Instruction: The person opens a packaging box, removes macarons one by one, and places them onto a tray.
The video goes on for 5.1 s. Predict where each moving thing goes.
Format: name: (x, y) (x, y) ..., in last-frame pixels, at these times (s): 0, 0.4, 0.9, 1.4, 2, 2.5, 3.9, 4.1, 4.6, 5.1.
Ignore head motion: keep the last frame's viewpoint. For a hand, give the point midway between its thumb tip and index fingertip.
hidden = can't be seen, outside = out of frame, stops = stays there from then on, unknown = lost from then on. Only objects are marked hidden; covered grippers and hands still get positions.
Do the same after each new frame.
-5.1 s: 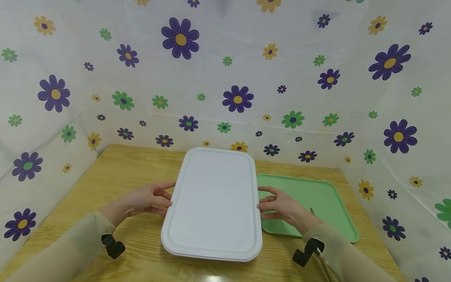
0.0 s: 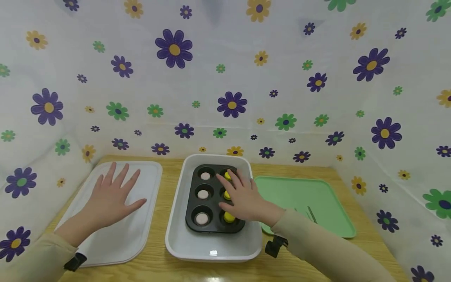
metal tongs: (315, 222) (315, 222) (315, 222) (315, 222) (324, 242) (321, 236) (315, 201) (314, 197) (298, 188) (284, 188)
left hand: (146, 185) (170, 190) (178, 197) stops
right hand: (219, 187) (250, 189) (289, 202) (307, 220) (313, 236) (316, 235) (301, 202) (297, 197) (281, 188) (274, 190)

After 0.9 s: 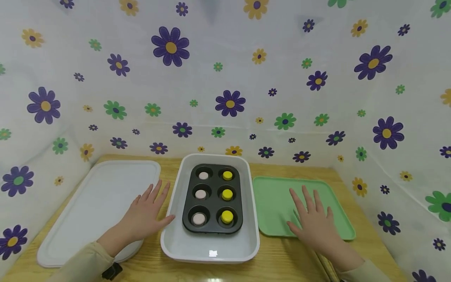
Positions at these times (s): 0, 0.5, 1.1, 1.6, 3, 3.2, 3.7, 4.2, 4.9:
metal tongs: (297, 245) (297, 245) (317, 247) (314, 241) (304, 205) (302, 201) (285, 192) (271, 191) (228, 189)
right hand: (287, 203) (305, 221) (312, 238) (315, 237) (300, 204) (296, 198) (279, 189) (272, 190) (236, 189)

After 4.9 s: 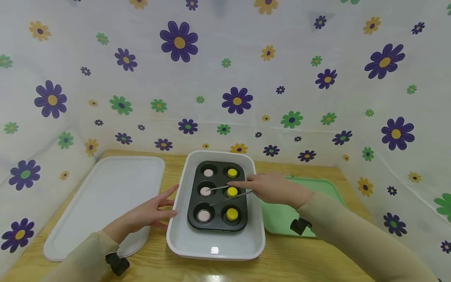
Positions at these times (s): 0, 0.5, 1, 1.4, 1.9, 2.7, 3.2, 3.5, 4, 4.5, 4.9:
metal tongs: (245, 189) (234, 196) (230, 198) (229, 200) (233, 197) (273, 188) (300, 186) (308, 184) stops
pink macaron: (204, 215) (204, 215) (204, 215) (203, 216) (203, 208) (236, 191) (264, 185) (273, 183) stops
right hand: (242, 187) (234, 191) (230, 194) (228, 197) (234, 193) (271, 183) (297, 183) (305, 182) (304, 183) (301, 185) (300, 188)

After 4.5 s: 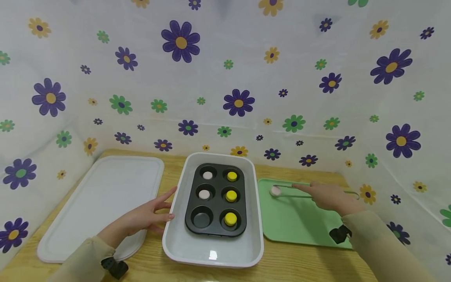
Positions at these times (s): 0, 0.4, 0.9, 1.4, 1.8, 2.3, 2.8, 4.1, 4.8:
metal tongs: (307, 192) (307, 192) (305, 183) (287, 176) (261, 177) (239, 185) (232, 189) stops
right hand: (302, 190) (301, 193) (298, 183) (282, 174) (260, 175) (241, 183) (233, 185) stops

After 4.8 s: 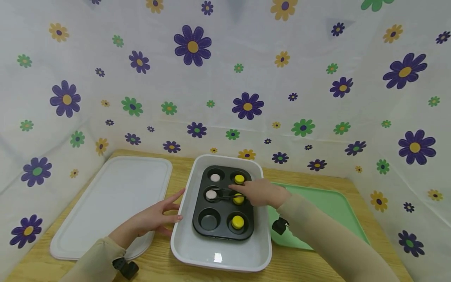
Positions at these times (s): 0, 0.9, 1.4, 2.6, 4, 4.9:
metal tongs: (241, 193) (244, 194) (243, 195) (312, 192) (339, 208) (304, 185)
pink macaron: (211, 195) (211, 195) (214, 196) (276, 181) (308, 196) (306, 197)
right hand: (240, 191) (242, 192) (240, 194) (304, 191) (333, 206) (297, 183)

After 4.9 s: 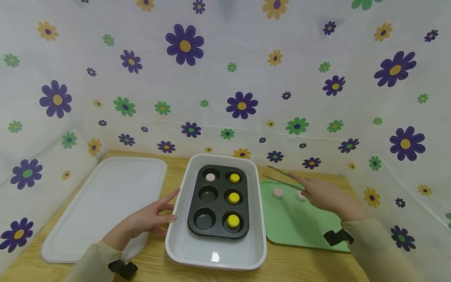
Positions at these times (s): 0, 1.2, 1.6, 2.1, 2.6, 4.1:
metal tongs: (298, 184) (253, 177) (237, 174) (235, 174) (234, 176) (314, 194)
pink macaron: (210, 177) (210, 177) (210, 177) (210, 177) (209, 176) (284, 174)
right hand: (292, 182) (246, 176) (237, 172) (235, 173) (233, 173) (311, 192)

